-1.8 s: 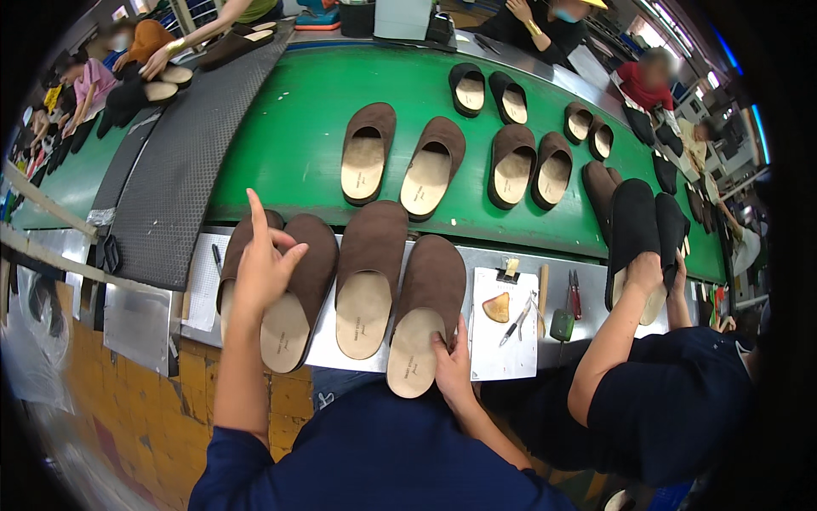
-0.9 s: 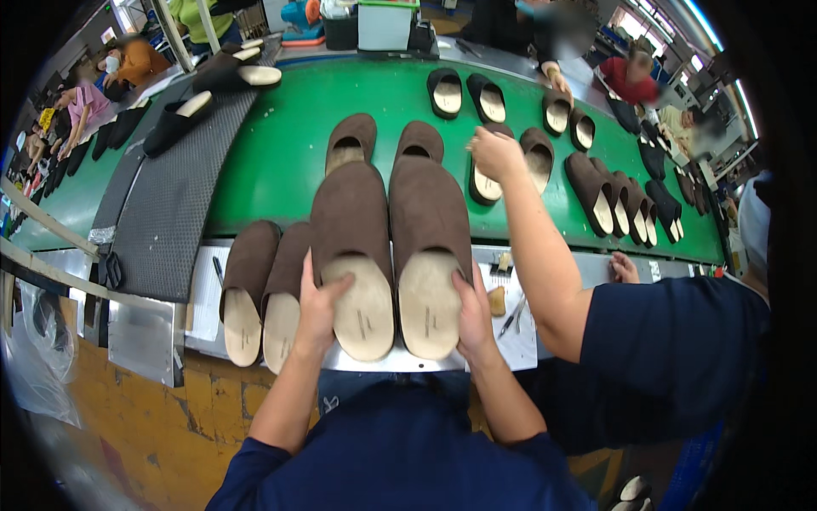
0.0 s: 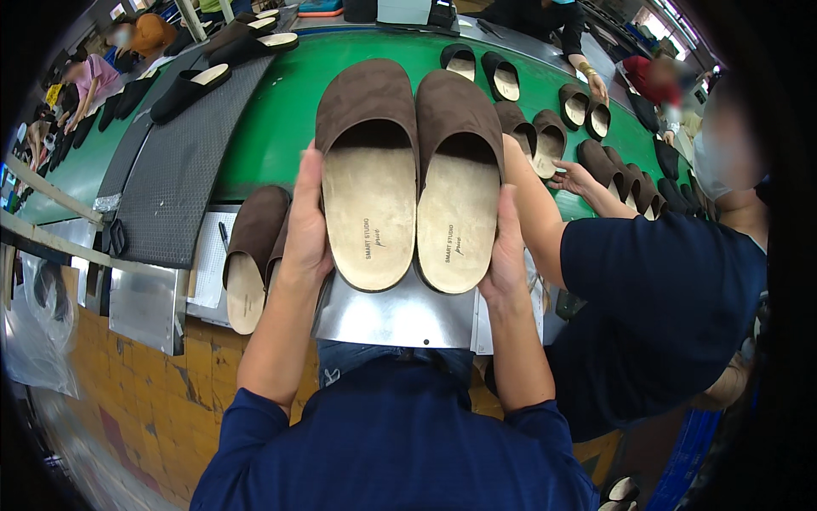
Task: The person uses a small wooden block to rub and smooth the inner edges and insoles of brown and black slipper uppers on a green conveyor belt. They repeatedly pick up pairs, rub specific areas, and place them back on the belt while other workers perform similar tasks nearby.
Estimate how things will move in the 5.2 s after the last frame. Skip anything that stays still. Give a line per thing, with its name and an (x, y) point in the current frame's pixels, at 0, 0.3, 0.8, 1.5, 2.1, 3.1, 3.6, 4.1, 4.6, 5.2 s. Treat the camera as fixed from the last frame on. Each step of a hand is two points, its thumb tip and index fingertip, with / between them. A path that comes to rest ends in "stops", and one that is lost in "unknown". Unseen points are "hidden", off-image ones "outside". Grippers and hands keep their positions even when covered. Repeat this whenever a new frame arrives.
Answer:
brown suede slipper, left foot: (368, 176) (356, 181) (381, 184) (378, 232) (379, 186) (326, 257) (329, 266) (215, 143) (166, 99) (166, 99)
brown suede slipper, right foot: (457, 181) (442, 191) (467, 194) (476, 237) (503, 201) (423, 226) (424, 241) (276, 113) (190, 72) (190, 72)
brown suede slipper, left foot: (328, 127) (328, 127) (328, 127) (328, 127) (328, 127) (328, 127) (328, 127) (328, 127) (310, 124) (408, 186)
brown suede slipper, right foot: (419, 96) (419, 96) (419, 96) (419, 96) (419, 96) (419, 96) (419, 96) (419, 96) (343, 103) (473, 201)
left hand: (312, 157)/(339, 145) (310, 170)/(349, 159) (326, 158)/(358, 152) (348, 226)/(382, 232) (311, 221)/(332, 202) (320, 220)/(353, 215) (323, 215)/(354, 212) (208, 135)/(226, 122) (348, 137)/(329, 132) (391, 199)/(373, 168)
right hand: (499, 188)/(472, 170) (498, 180)/(464, 177) (510, 193)/(476, 186) (449, 244)/(452, 215) (552, 249)/(528, 236) (447, 249)/(419, 238) (450, 258)/(422, 249) (444, 245)/(425, 246) (435, 254)/(426, 251) (478, 224)/(478, 206)

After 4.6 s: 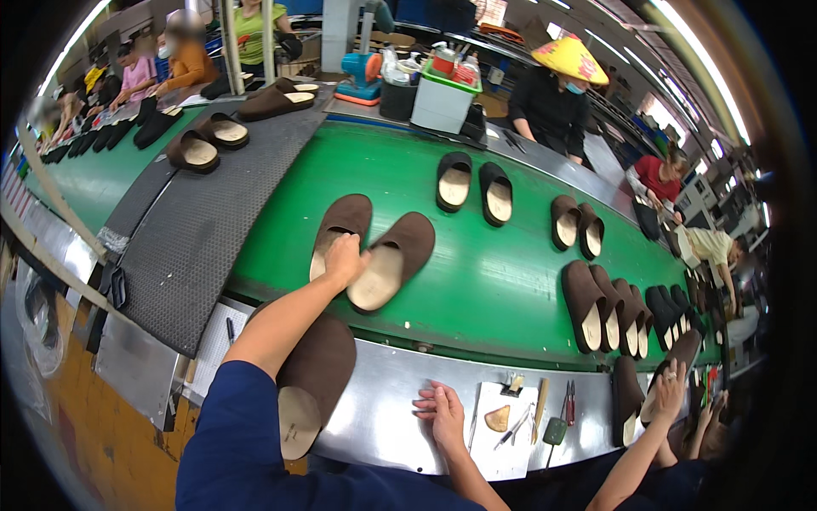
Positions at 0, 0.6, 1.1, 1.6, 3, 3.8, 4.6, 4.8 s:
brown suede slipper, left foot: (340, 235) (433, 345) (431, 359) (408, 368) (384, 402) (392, 375) (389, 385) (407, 400)
brown suede slipper, right foot: (391, 261) (494, 366) (501, 380) (487, 393) (476, 430) (490, 394) (472, 396) (463, 422)
left hand: (373, 254)/(354, 244) (416, 352)/(400, 311) (404, 359)/(407, 326) (362, 346)/(402, 354) (367, 387)/(401, 386) (339, 393)/(358, 374) (352, 381)/(344, 353) (399, 375)/(389, 323)
right hand: (440, 388)/(430, 382) (487, 373)/(489, 353) (519, 384)/(498, 367) (515, 377)/(484, 365) (436, 432)/(441, 405) (524, 423)/(511, 413) (491, 427)/(483, 415) (446, 435)/(453, 418)

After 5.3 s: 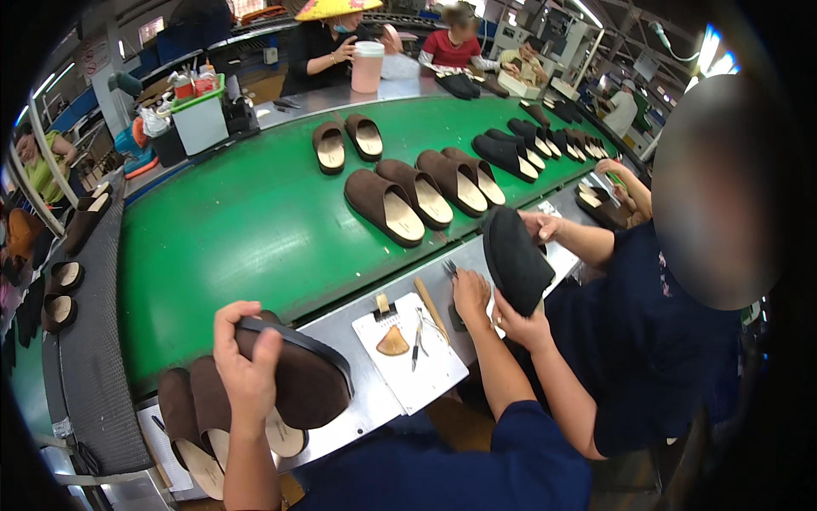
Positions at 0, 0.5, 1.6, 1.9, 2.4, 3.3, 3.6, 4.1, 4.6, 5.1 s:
brown suede slipper, left foot: (278, 415) (278, 415) (278, 415) (278, 415) (273, 381) (269, 377) (265, 362) (280, 361) (245, 415) (19, 294)
brown suede slipper, right foot: (299, 373) (298, 378) (295, 382) (301, 350) (353, 350) (358, 340) (328, 329) (345, 341) (278, 375) (27, 260)
red-handled thread snips: (456, 275) (442, 272) (398, 322) (400, 336) stops
left hand: (284, 338)/(256, 313) (332, 368)/(280, 322) (313, 372)/(256, 332) (279, 337)/(232, 302) (256, 389)/(238, 367) (274, 392)/(277, 376) (254, 374)/(238, 351) (238, 379)/(268, 356) (242, 389)/(257, 371) (69, 303)/(73, 293)
right hand: (453, 280)/(457, 275) (408, 317)/(392, 272) (387, 336)/(410, 328) (351, 389)/(347, 337) (370, 367)/(346, 395) (370, 352)/(353, 363) (366, 332)/(351, 319) (393, 328)/(350, 334) (324, 347)/(308, 357) (345, 338)/(338, 344)

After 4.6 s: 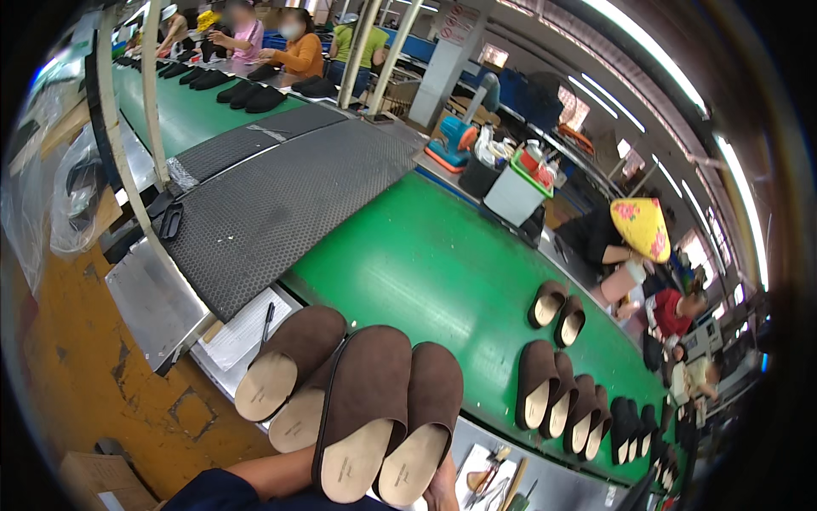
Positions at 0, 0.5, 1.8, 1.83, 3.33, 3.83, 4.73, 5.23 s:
brown suede slipper, left foot: (363, 411) (302, 91) (326, 138) stops
brown suede slipper, right foot: (423, 424) (335, 89) (355, 125) stops
brown suede slipper, left foot: (288, 362) (288, 362) (392, 413) (390, 411) (420, 414) (397, 410) (395, 403) (406, 409)
brown suede slipper, right foot: (304, 411) (304, 411) (461, 451) (459, 448) (489, 451) (482, 458) (490, 455) (444, 452)
left hand: (377, 394)/(401, 399) (329, 164)/(341, 165) (379, 417)/(374, 392) (384, 413)/(382, 392) (398, 379)/(408, 373) (377, 396)/(395, 390) (344, 385)/(370, 378) (353, 393)/(379, 396)
right hand: (451, 437)/(426, 426) (450, 439)/(436, 435) (434, 454)/(439, 444) (437, 451)/(439, 441) (502, 449)/(477, 435) (474, 461)/(457, 437) (504, 482)/(490, 459) (473, 460)/(473, 444)

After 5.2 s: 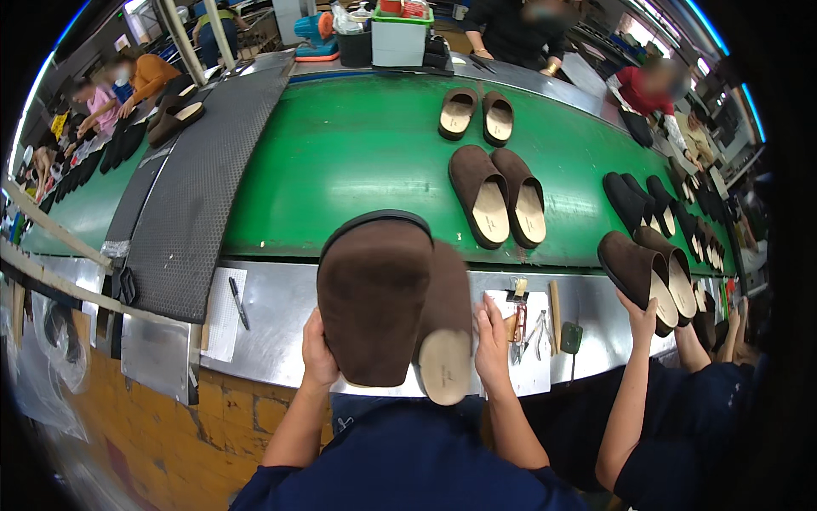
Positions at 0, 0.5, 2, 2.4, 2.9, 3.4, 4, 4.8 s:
brown suede slipper, left foot: (374, 298) (409, 318) (342, 322) (344, 314) (344, 311) (348, 308) (358, 302) (339, 307)
left hand: (311, 311)/(344, 299) (346, 340)/(357, 324) (368, 352)/(303, 242) (368, 336)/(307, 229) (364, 328)/(304, 227) (363, 324)/(308, 225) (408, 322)/(328, 253) (305, 302)/(273, 240)
right hand: (489, 314)/(483, 296) (455, 320)/(471, 267) (466, 302)/(468, 290) (505, 319)/(512, 309) (507, 318)/(512, 315) (508, 309)/(512, 307) (392, 335)/(402, 327) (405, 335)/(430, 348)

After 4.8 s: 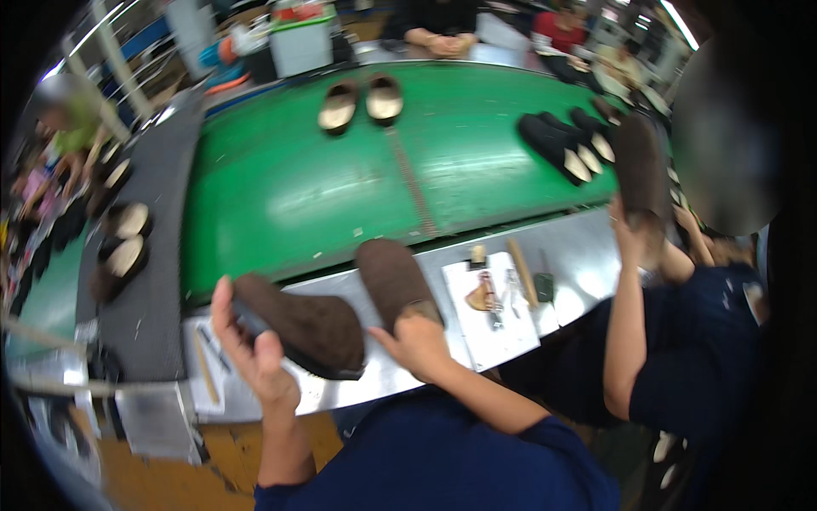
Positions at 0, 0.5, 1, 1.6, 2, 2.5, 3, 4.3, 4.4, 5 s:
brown suede slipper, left foot: (300, 327) (336, 280) (350, 237) (672, 468) (610, 461) (700, 375) hidden hidden hidden hidden
brown suede slipper, right foot: (401, 300) (400, 296) (521, 338) outside (604, 499) (698, 402) hidden hidden hidden hidden
pair of brown suede slippers: (361, 103) (361, 103) (361, 103) (361, 103) (361, 103) (361, 103) (361, 103) (318, 118) (312, 118) (341, 147)
left hand: (259, 335)/(216, 284) (323, 319)/(323, 260) (414, 310)/(420, 233) (601, 465)/(619, 434) (527, 327)/(535, 313) (500, 342)/(511, 323) (464, 335)/(469, 312) (370, 220)/(370, 218) (368, 220)/(369, 218) (381, 226)/(370, 218)
right hand: (374, 333)/(404, 337) (374, 310)/(381, 303) (421, 404)/(463, 404) (632, 490)/(628, 494) (600, 474)/(596, 478) (737, 379)/(738, 381) (634, 504)/(653, 477) (324, 108)/(337, 113) (310, 111)/(330, 114) (373, 154)/(392, 178)

